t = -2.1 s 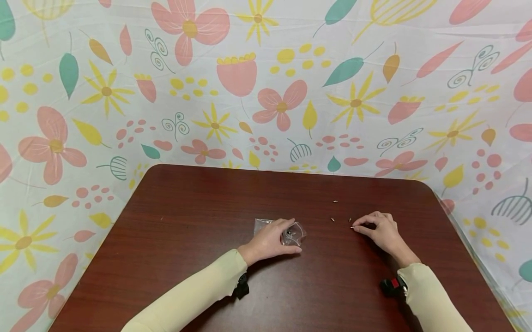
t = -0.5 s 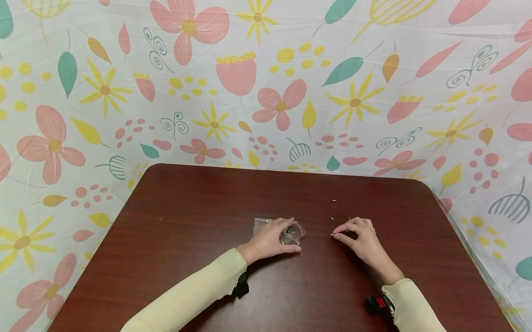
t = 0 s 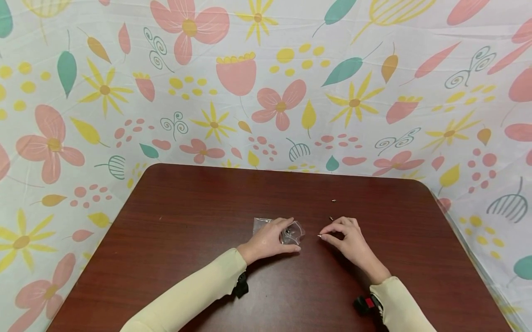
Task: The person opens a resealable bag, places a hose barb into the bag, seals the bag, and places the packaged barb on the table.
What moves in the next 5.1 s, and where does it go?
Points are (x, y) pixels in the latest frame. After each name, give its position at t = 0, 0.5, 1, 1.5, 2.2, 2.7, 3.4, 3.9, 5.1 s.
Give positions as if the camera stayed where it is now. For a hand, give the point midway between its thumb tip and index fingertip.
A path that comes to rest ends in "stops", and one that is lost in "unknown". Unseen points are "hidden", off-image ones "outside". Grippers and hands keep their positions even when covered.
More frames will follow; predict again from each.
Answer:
small metal hose barb: (319, 235) (306, 232) (301, 231) hidden hidden hidden hidden hidden hidden
right hand: (329, 237) (316, 233) (311, 230) (316, 230) (334, 225) (347, 221) (359, 220) stops

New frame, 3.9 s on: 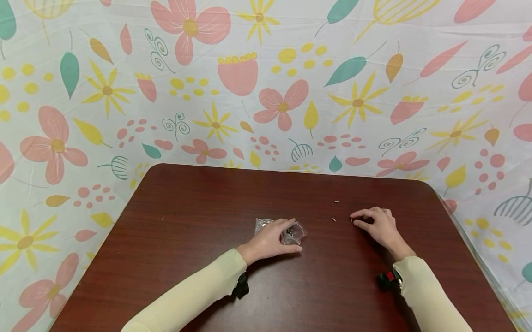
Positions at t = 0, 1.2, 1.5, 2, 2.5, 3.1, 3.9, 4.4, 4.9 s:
small metal hose barb: (352, 219) (350, 222) (349, 222) (347, 224) (342, 227) (333, 231) (316, 233) (305, 233) hidden
right hand: (361, 220) (360, 221) (360, 222) (358, 224) (353, 227) (344, 231) (327, 233) (317, 234) (313, 234)

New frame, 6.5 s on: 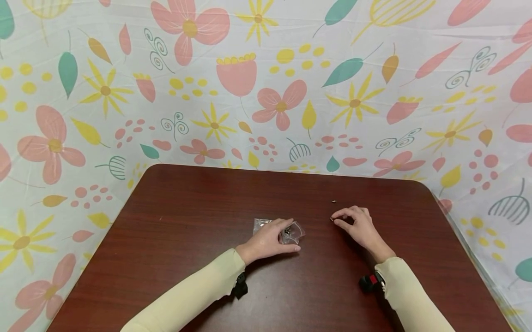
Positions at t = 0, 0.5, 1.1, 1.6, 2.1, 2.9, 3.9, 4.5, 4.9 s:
small metal hose barb: (332, 219) (332, 219) (333, 218) (333, 221) (329, 226) (314, 228) (300, 229) hidden hidden
right hand: (342, 220) (341, 218) (342, 219) (343, 222) (340, 226) (324, 230) (310, 231) (314, 230) (327, 224)

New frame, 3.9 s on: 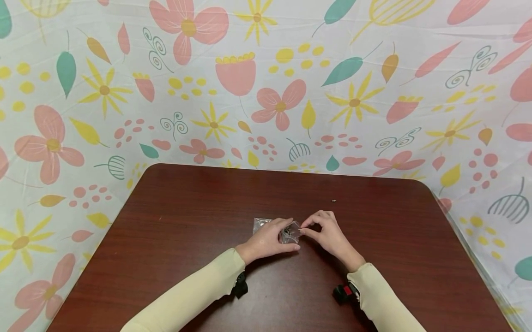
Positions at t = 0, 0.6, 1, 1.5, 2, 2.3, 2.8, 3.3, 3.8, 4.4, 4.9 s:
small metal hose barb: (334, 200) (334, 200) (334, 200) (334, 200) (334, 200) (334, 200) (334, 200) (333, 201) (333, 201) (331, 206) (325, 210)
right hand: (309, 231) (314, 229) (327, 223) (338, 214) (343, 205) (344, 202) (345, 201) (344, 201) (344, 201) (342, 206) (337, 210)

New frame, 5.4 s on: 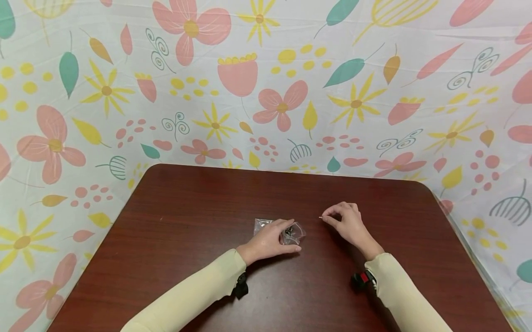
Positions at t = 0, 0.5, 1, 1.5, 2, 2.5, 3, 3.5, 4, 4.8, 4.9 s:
clear resealable plastic bag: (281, 232) (281, 232) (281, 233) (281, 232) (280, 233) (281, 233) (280, 233) (280, 234) (279, 239) (291, 252) (290, 252)
small metal hose barb: (320, 217) (312, 225) (304, 230) (302, 231) hidden hidden hidden hidden hidden hidden hidden
left hand: (306, 234) (306, 234) (306, 234) (306, 234) (306, 234) (306, 233) (306, 232) (306, 230) (304, 227) (294, 227) (293, 226)
right hand: (332, 217) (323, 226) (316, 231) (313, 232) (313, 232) (313, 238) (307, 241) (308, 240) (311, 236) (317, 227) (316, 228)

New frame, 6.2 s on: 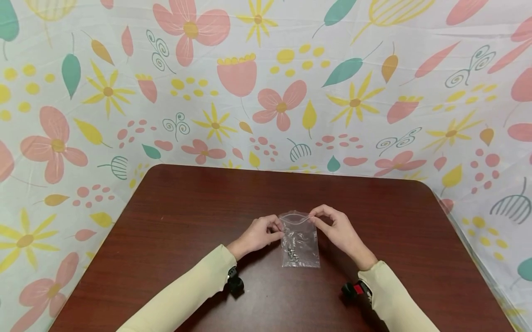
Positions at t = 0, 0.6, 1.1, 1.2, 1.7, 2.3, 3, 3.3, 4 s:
left hand: (292, 233) (293, 230) (294, 228) (293, 229) (293, 226) (294, 229) (297, 219) (296, 211) (295, 210)

